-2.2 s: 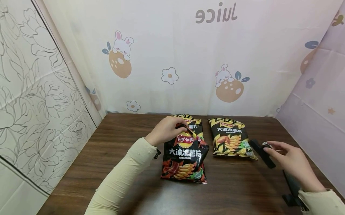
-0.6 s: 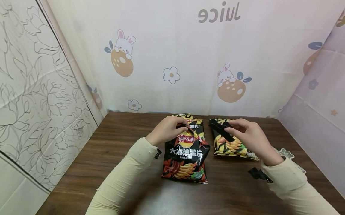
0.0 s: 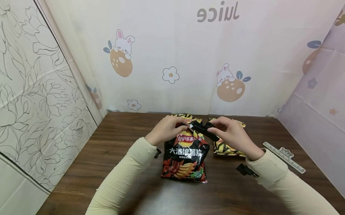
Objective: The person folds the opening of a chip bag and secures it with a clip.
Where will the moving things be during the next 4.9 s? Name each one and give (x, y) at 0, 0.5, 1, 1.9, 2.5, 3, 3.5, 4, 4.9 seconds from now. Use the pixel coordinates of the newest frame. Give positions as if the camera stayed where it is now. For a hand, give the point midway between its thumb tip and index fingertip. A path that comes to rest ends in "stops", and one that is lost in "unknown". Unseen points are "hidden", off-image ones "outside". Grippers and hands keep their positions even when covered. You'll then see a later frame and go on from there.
black bag clip: (205, 131) (203, 133) (201, 133) (198, 134) stops
left hand: (194, 128) (193, 127) (194, 128) (193, 127) (194, 126) (194, 126) (194, 129) (194, 129) (185, 121)
right hand: (214, 128) (212, 130) (210, 132) (206, 132) stops

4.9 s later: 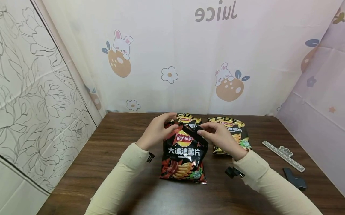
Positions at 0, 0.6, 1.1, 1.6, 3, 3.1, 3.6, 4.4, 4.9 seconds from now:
red and black chip bag: (183, 154) (183, 153) (184, 153) (183, 152) (170, 147) (168, 146) (162, 144) (154, 138) (151, 135)
black bag clip: (196, 135) (195, 134) (195, 134) (196, 133) (180, 128) (178, 127) (172, 125) (165, 121) (160, 118)
left hand: (184, 121) (172, 133) (179, 143) (178, 142) (164, 140) (162, 139) (156, 138) (148, 135) (142, 137)
right hand: (203, 130) (203, 130) (203, 129) (205, 127) (185, 147) (184, 146) (177, 145) (170, 141) (165, 137)

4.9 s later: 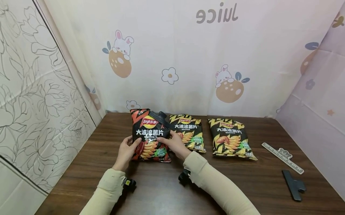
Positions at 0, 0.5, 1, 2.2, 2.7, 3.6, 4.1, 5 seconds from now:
red and black chip bag: (150, 136) (148, 134) (147, 132) (147, 130) (147, 130) (147, 131) (147, 131) (144, 131)
left hand: (141, 138) (139, 136) (138, 133) (138, 130) (138, 130) (137, 129) (137, 126) (163, 127)
right hand: (165, 138) (161, 135) (161, 134) (164, 129) (161, 131) (162, 132) (161, 133) (185, 124)

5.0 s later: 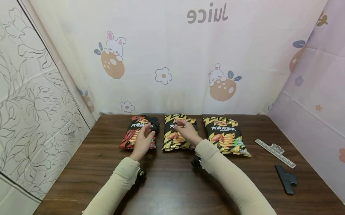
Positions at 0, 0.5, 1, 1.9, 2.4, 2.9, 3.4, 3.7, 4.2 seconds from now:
left hand: (157, 128) (170, 130) (174, 130) (175, 130) (172, 131) unknown
right hand: (180, 124) (198, 123) (202, 125) unknown

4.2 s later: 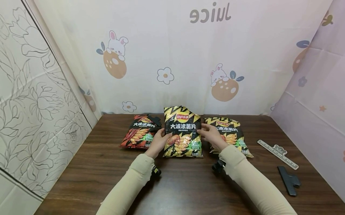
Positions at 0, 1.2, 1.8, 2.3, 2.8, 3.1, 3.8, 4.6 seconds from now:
yellow and black chip bag: (183, 132) (182, 136) (182, 139) (182, 142) (182, 143) stops
left hand: (173, 131) (172, 134) (173, 138) (172, 141) (172, 143) (171, 143) stops
right hand: (205, 127) (205, 132) (206, 136) (206, 139) (206, 139) (208, 134) (206, 130) (205, 131)

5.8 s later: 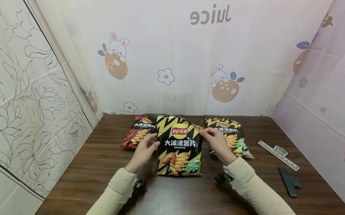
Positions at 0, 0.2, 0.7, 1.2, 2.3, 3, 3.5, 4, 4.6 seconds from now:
left hand: (164, 138) (163, 134) (162, 124) (177, 122) (188, 118) stops

